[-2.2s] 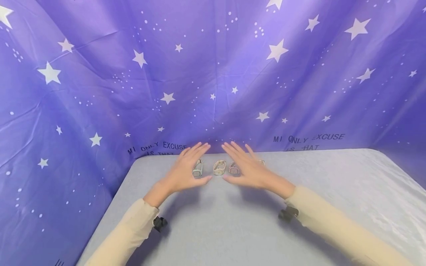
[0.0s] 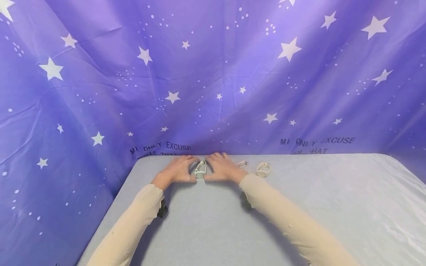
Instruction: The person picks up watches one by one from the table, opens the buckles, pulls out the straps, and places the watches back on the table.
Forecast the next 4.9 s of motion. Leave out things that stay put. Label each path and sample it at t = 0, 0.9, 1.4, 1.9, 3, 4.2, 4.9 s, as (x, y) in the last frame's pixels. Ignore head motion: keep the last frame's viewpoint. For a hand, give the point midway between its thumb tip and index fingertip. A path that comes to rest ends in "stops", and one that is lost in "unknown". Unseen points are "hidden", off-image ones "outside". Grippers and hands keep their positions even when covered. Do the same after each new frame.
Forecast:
pale green wristwatch: (201, 170) (202, 170) (202, 171) (201, 172) (204, 166) (240, 164) (244, 167)
left hand: (200, 170) (201, 171) (201, 172) (201, 173) (202, 167) (238, 167) (244, 167)
right hand: (207, 168) (207, 169) (208, 170) (207, 170) (209, 163) (246, 164) (246, 164)

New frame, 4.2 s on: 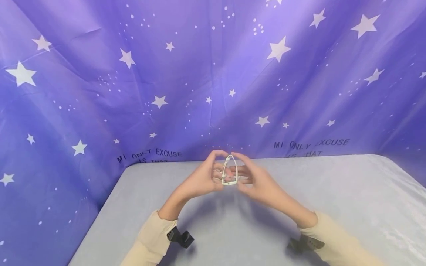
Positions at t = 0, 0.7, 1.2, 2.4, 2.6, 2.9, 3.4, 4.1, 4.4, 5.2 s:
left hand: (229, 173) (236, 173) (235, 173) (231, 171) (231, 171) (233, 172) (237, 173) (238, 172) (239, 172) (241, 177)

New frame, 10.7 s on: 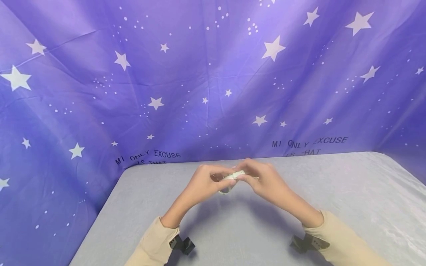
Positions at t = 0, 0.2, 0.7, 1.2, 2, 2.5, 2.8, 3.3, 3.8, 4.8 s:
right hand: (240, 177) (238, 178) (240, 176) (245, 171) (244, 168) (243, 169) (243, 168) (246, 165) stops

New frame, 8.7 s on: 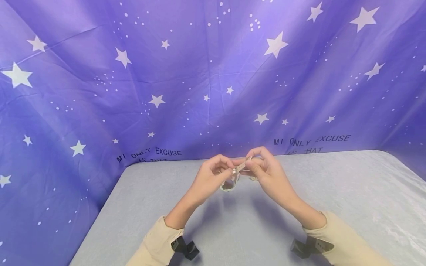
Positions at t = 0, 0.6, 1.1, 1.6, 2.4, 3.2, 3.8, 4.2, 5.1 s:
right hand: (249, 162) (248, 161) (245, 160) (238, 173) (238, 173) (238, 172) (238, 172) (239, 169) (242, 166)

